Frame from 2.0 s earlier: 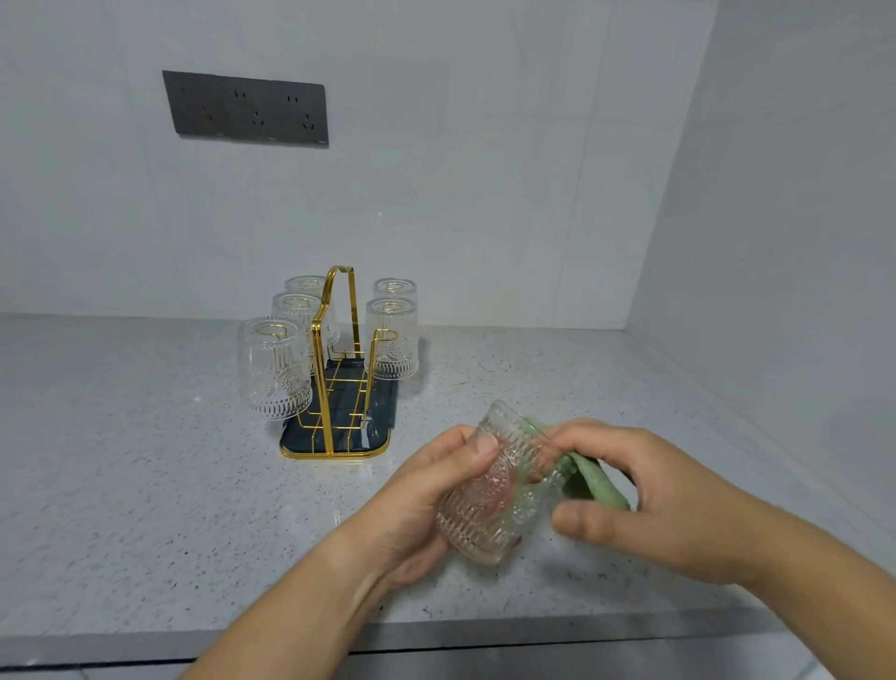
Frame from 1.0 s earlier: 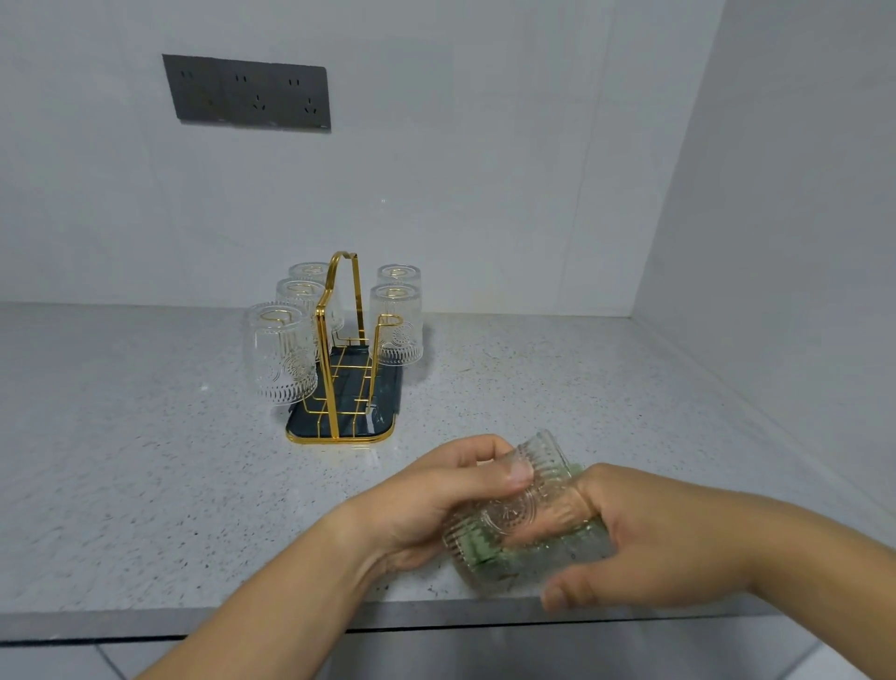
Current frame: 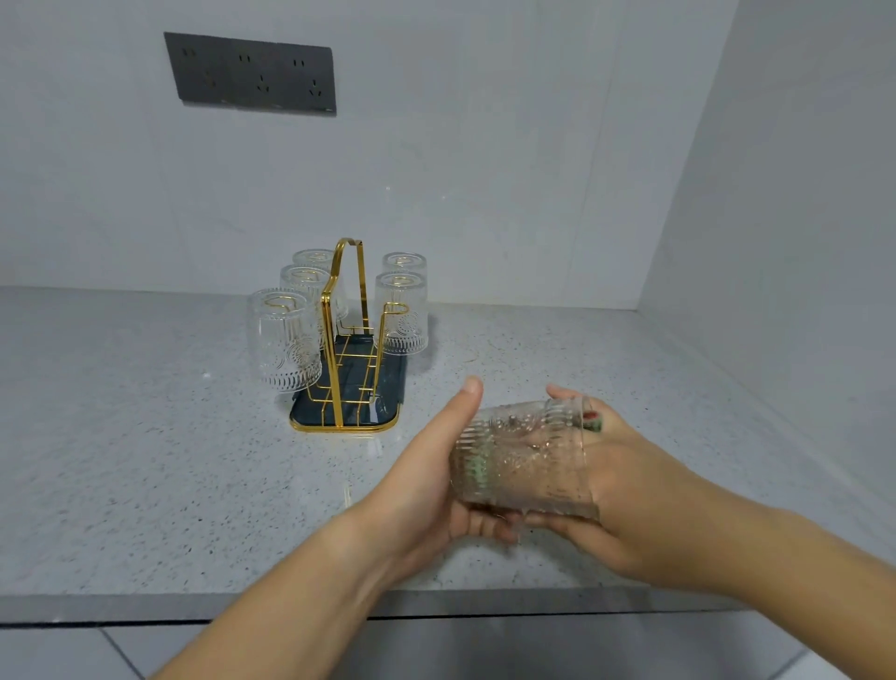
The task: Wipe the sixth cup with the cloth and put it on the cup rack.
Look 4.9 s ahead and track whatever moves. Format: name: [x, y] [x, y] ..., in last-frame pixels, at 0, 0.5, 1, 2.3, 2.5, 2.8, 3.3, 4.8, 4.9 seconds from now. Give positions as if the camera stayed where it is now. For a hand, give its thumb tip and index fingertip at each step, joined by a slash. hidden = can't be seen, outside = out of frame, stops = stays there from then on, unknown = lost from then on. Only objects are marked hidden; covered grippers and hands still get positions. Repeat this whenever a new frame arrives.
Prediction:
clear ribbed glass cup: [526, 457] [528, 481] [545, 457] [520, 464] [488, 448] [479, 431] [495, 432] [505, 446] [512, 435]
green cloth: [497, 460] [494, 480] [528, 471] [523, 494] [536, 460] [557, 438] [538, 447] [547, 471] [567, 452]
left hand: [491, 380]/[555, 451] [504, 393]/[516, 477] [518, 396]/[511, 447] [509, 418]/[519, 472] [470, 409]/[502, 441] [457, 394]/[478, 417] [483, 393]/[497, 421] [493, 387]/[536, 465] [531, 401]/[531, 424]
right hand: [517, 515]/[491, 520] [504, 538]/[493, 531] [522, 471]/[497, 481] [512, 521]/[488, 503] [537, 466]/[523, 455] [623, 418]/[549, 421] [554, 446]/[550, 420] [540, 459]/[523, 472] [563, 420]/[531, 440]

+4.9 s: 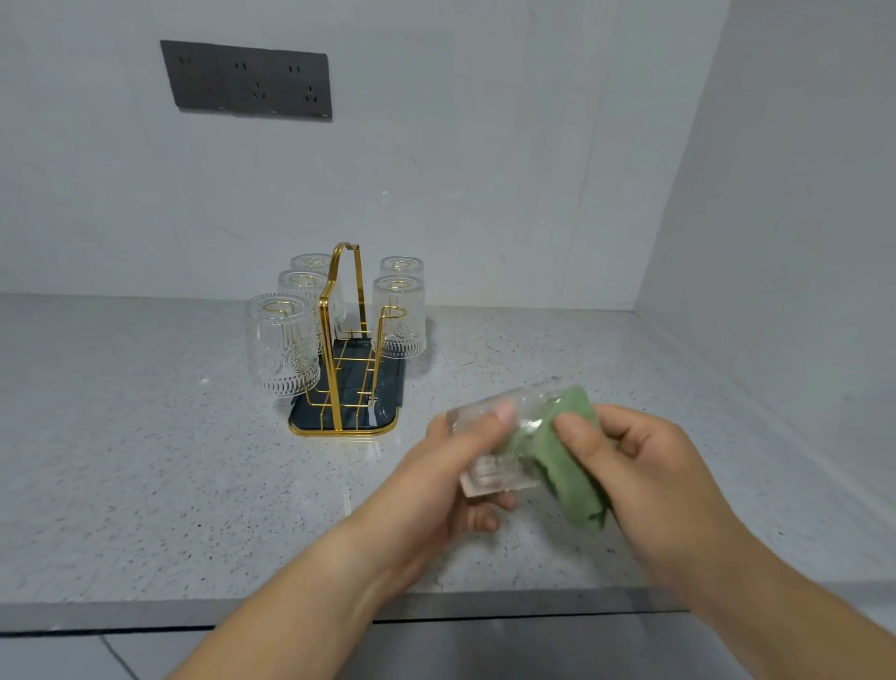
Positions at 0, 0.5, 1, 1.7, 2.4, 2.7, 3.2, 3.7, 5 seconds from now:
clear ribbed glass cup: [510, 437] [519, 447] [505, 457] [508, 475] [467, 425] [472, 408] [488, 391] [489, 401] [472, 424]
green cloth: [564, 453] [570, 460] [549, 476] [556, 480] [603, 402] [530, 437] [546, 435] [552, 423] [583, 432]
left hand: [528, 403]/[528, 425] [511, 392]/[567, 495] [486, 396]/[533, 484] [493, 426]/[547, 508] [482, 434]/[500, 415] [502, 389]/[514, 387] [534, 396]/[508, 373] [537, 420]/[505, 384] [509, 443]/[483, 402]
right hand: [560, 421]/[529, 442] [569, 440]/[552, 467] [553, 474]/[528, 484] [544, 460]/[543, 497] [630, 379]/[582, 384] [536, 408]/[498, 390] [574, 391]/[485, 379] [583, 386]/[502, 378] [577, 429]/[584, 417]

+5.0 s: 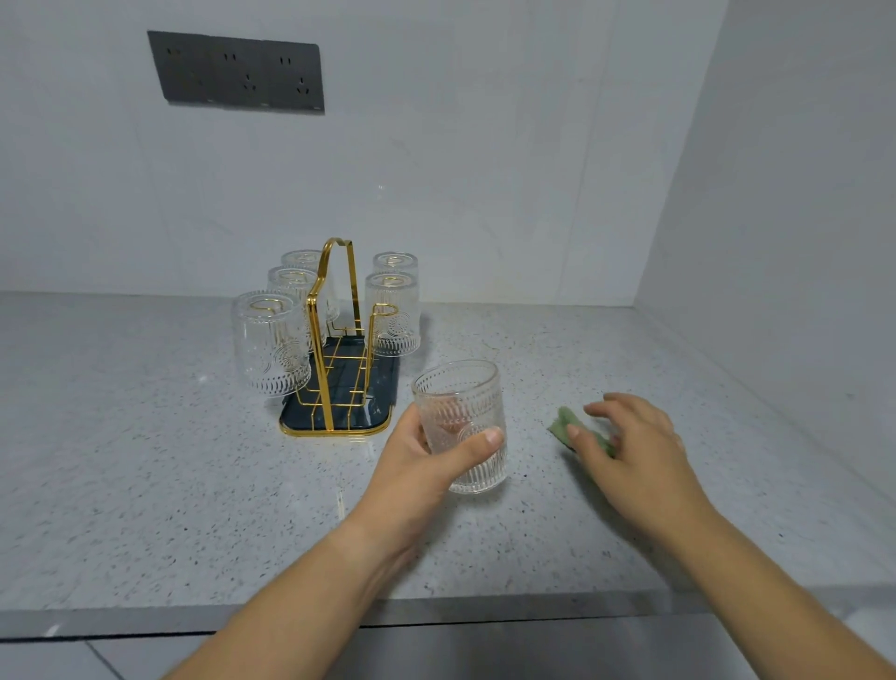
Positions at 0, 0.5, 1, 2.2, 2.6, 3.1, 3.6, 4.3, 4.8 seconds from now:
clear ribbed glass cup: [463, 425] [449, 381] [459, 279] [390, 342] [390, 346] [383, 349] stops
green cloth: [578, 432] [598, 458] [598, 458] hidden hidden hidden [620, 470] [779, 462] [825, 476]
left hand: [500, 445]/[476, 402] [487, 410]/[455, 370] [389, 251]/[373, 244] [336, 276]/[373, 286] [336, 282]/[376, 281] [355, 329]/[376, 322] [589, 410]/[589, 422] [752, 421]/[770, 432] [790, 417]/[791, 452]
right hand: [573, 429]/[580, 416] [494, 381]/[435, 391] [469, 257]/[488, 241] [359, 333]/[394, 272] [356, 333]/[393, 277] [417, 345]/[439, 304] [612, 499]/[605, 447] [796, 487]/[771, 468] [812, 500]/[806, 505]

